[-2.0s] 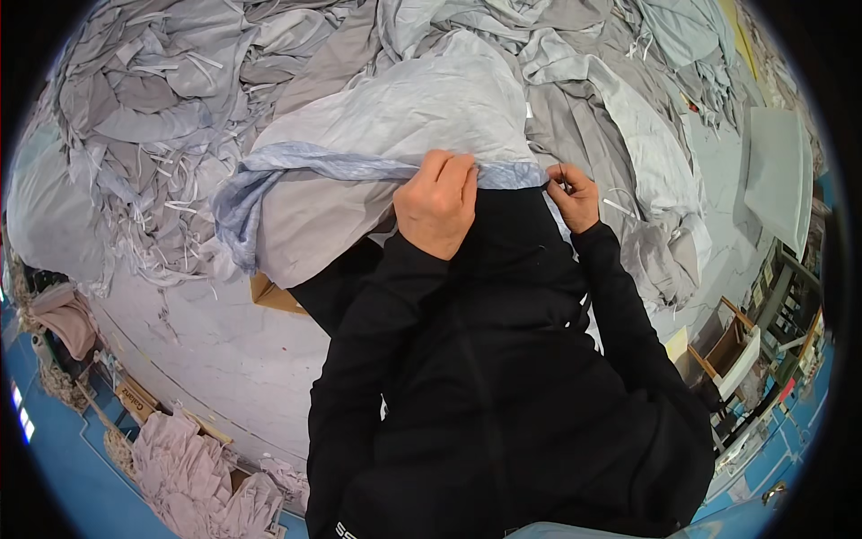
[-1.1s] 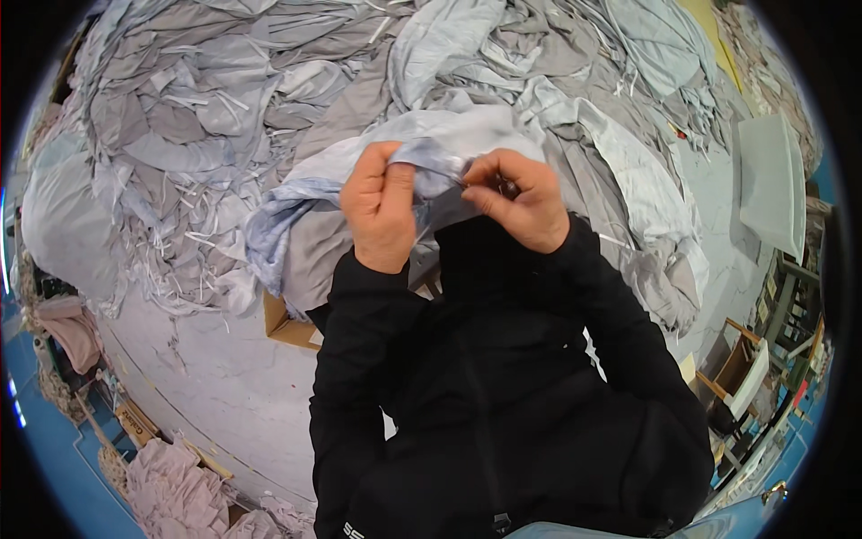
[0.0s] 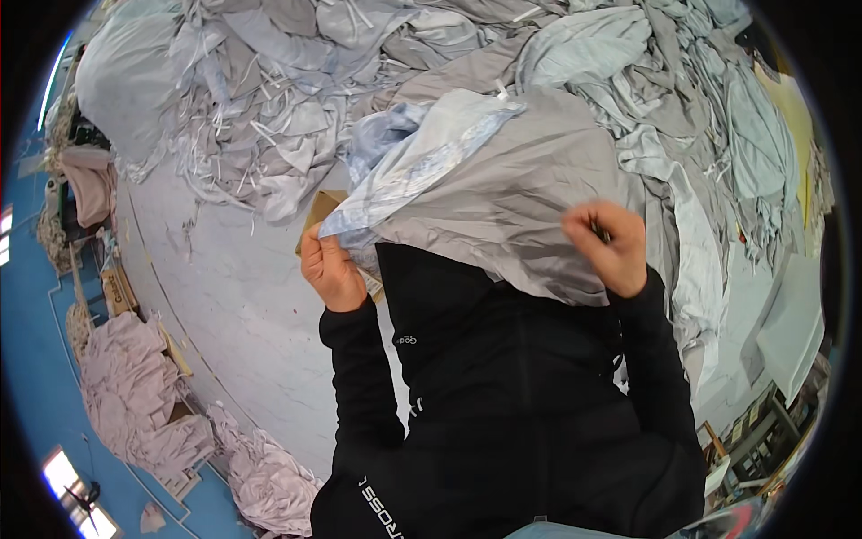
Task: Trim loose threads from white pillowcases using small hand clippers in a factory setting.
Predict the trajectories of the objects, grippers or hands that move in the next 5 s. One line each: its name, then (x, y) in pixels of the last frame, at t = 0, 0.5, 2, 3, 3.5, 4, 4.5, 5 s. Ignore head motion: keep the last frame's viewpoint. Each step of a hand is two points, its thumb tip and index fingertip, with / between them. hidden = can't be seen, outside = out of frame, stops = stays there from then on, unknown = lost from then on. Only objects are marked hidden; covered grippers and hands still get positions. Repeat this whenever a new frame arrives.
blue and gray fabric cover: (485, 189) (456, 156) (480, 143) (466, 143) (446, 162) (453, 155) (460, 149) (457, 158)
small black thread clippers: (601, 232) (448, 193) (455, 162) (459, 173) (455, 208) (453, 184) (441, 173) (487, 172)
left hand: (323, 232)/(331, 225) (339, 234)/(345, 229) (415, 177)/(409, 184) (289, 247)/(293, 250) (351, 248)/(367, 259) (416, 231)/(434, 222) (403, 217)/(429, 210) (422, 198)/(434, 199)
right hand: (565, 240)/(565, 222) (446, 193)/(431, 176) (454, 171)/(455, 143) (451, 181)/(452, 155) (445, 217)/(441, 178) (429, 200)/(418, 182) (410, 192)/(412, 176) (454, 192)/(456, 179)

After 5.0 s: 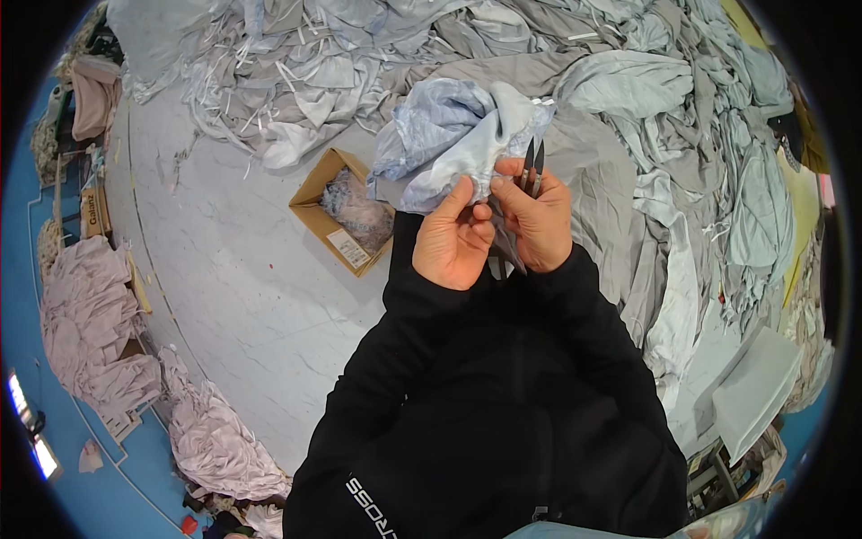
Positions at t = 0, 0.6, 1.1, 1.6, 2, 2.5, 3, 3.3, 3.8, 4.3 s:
blue and gray fabric cover: (505, 148) (520, 158) (525, 163) stops
small black thread clippers: (532, 170) (527, 200) (519, 210) (532, 207) (531, 205) (529, 205) (537, 217) (516, 213) stops
left hand: (459, 177)/(468, 181) (471, 185)/(475, 184) (483, 192)/(483, 188) (475, 190)/(478, 189) (481, 194)/(485, 192) (496, 199)/(494, 185) (479, 192)/(481, 186) stops
right hand: (495, 180)/(498, 167) (497, 200)/(503, 185) (503, 202)/(509, 202) (512, 206)/(518, 206) (505, 204)/(510, 201) (507, 208)/(512, 210) (517, 212)/(523, 208) (509, 223)/(518, 192) stops

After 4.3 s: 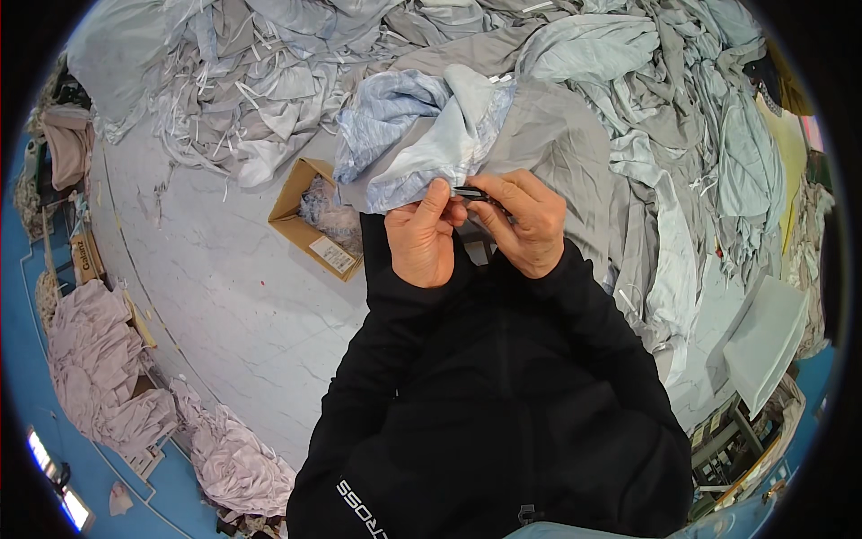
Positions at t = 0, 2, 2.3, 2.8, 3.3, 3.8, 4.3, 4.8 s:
blue and gray fabric cover: (488, 146) (474, 127) (473, 126) (484, 156) (491, 160) (501, 136) (493, 139) (492, 140)
small black thread clippers: (477, 194) (487, 157) (492, 159) (507, 122) (513, 132) (486, 180) stops
left hand: (437, 179)/(443, 176) (480, 211)/(445, 196) (441, 168)/(422, 149) (452, 166)/(456, 158) (468, 177)/(470, 166) (458, 177)/(459, 163) stops
right hand: (479, 203)/(477, 177) (479, 169)/(479, 154) (472, 164)/(481, 154) (481, 134)/(491, 144) (490, 136)/(493, 125) (487, 190)/(488, 158) stops

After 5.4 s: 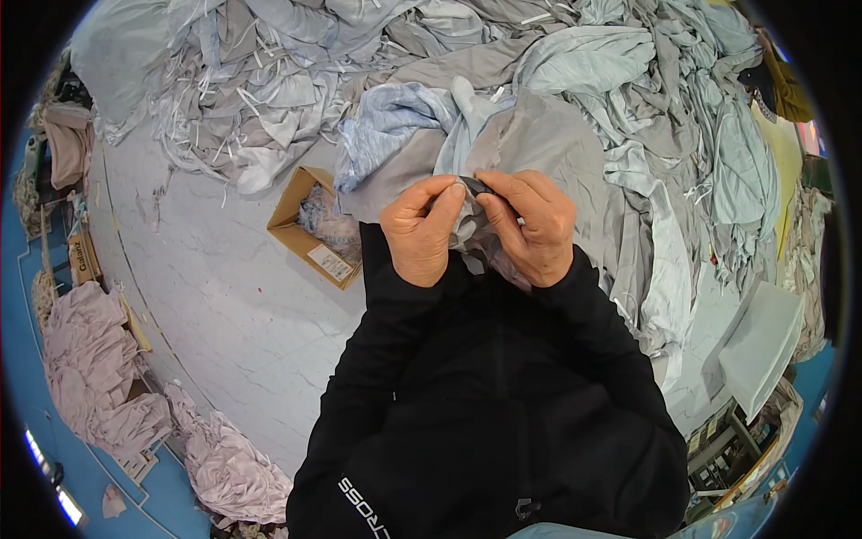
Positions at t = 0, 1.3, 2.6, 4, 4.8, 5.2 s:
blue and gray fabric cover: (490, 155) (482, 154) (482, 161) (491, 147) (442, 193) (424, 211)
small black thread clippers: (480, 187) (488, 183) (497, 184) (484, 168) (469, 86) (430, 75)
left hand: (457, 189)/(458, 177) (461, 188)/(462, 177) (469, 190)/(473, 184) (455, 194)/(454, 187) (323, 277)/(326, 274) (315, 289)/(316, 289)
right hand: (488, 196)/(487, 175) (492, 193)/(493, 166) (501, 192)/(498, 172) (466, 174)/(464, 178) (442, 95)/(441, 87) (405, 93)/(409, 93)

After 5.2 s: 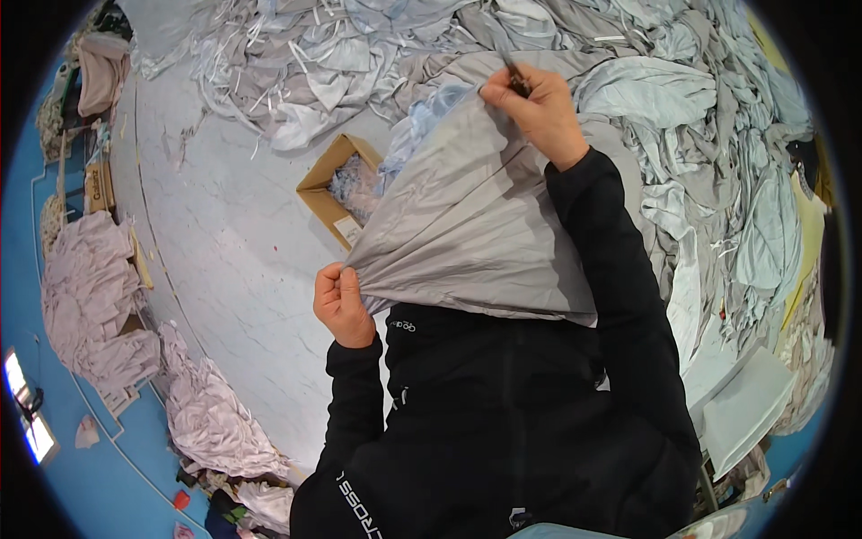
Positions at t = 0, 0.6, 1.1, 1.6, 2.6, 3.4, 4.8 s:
blue and gray fabric cover: (478, 216) (475, 209) (486, 207) (482, 208) (485, 199) (496, 174) (515, 169)
small black thread clippers: (516, 80) (500, 90) (502, 94) (503, 94) (460, 189) (437, 207) (440, 209)
left hand: (347, 268)/(348, 267) (402, 243)/(395, 233) (448, 210)/(434, 195) (416, 200)/(415, 204) (428, 204)/(426, 207) (426, 200)/(424, 207) (449, 131)/(452, 111)
right hand: (487, 91)/(490, 91) (475, 89)/(484, 84) (474, 90)/(486, 85) (479, 91)/(488, 86) (474, 197)/(467, 168) (455, 221)/(452, 206) (450, 223)/(443, 193)

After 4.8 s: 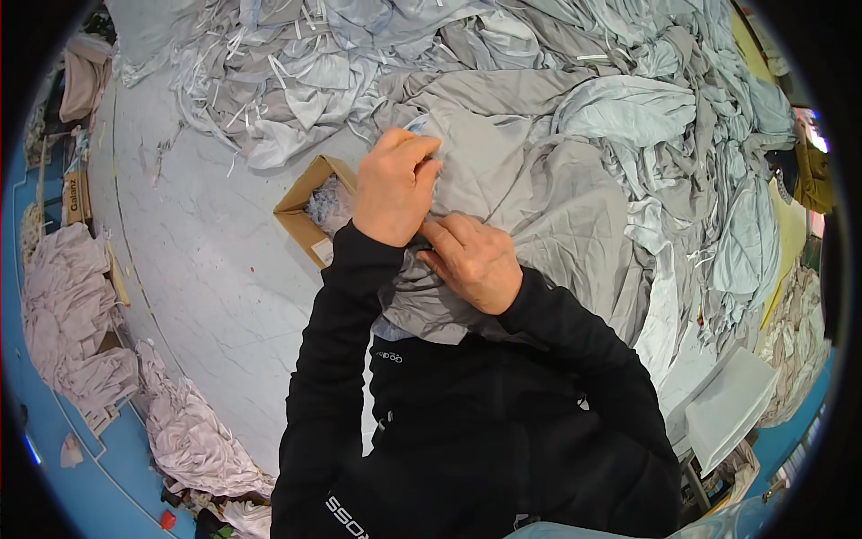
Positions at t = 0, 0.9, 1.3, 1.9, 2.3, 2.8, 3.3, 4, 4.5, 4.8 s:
blue and gray fabric cover: (498, 202) (495, 255) (492, 256) (511, 200) (503, 198) (502, 200) (518, 207) stops
small black thread clippers: (423, 243) (448, 164) (443, 166) (426, 212) (466, 219) (472, 234) (475, 233) (474, 233) (454, 234) (455, 234)
left hand: (433, 163)/(435, 143) (425, 166)/(421, 162) (421, 168)/(419, 165) (398, 134)/(385, 116) (440, 133)/(429, 109) (421, 224)/(403, 202) (442, 216)/(433, 199) (397, 210)/(394, 214) (401, 215)/(395, 221) (408, 221)/(402, 227)
right hand: (433, 256)/(426, 228) (461, 180)/(462, 164) (459, 179)/(460, 165) (435, 228)/(437, 199) (464, 235)/(469, 211) (454, 229)/(462, 210) (461, 232)/(471, 219) (460, 229)/(468, 217) (443, 241)/(452, 211) (443, 238)/(451, 212)

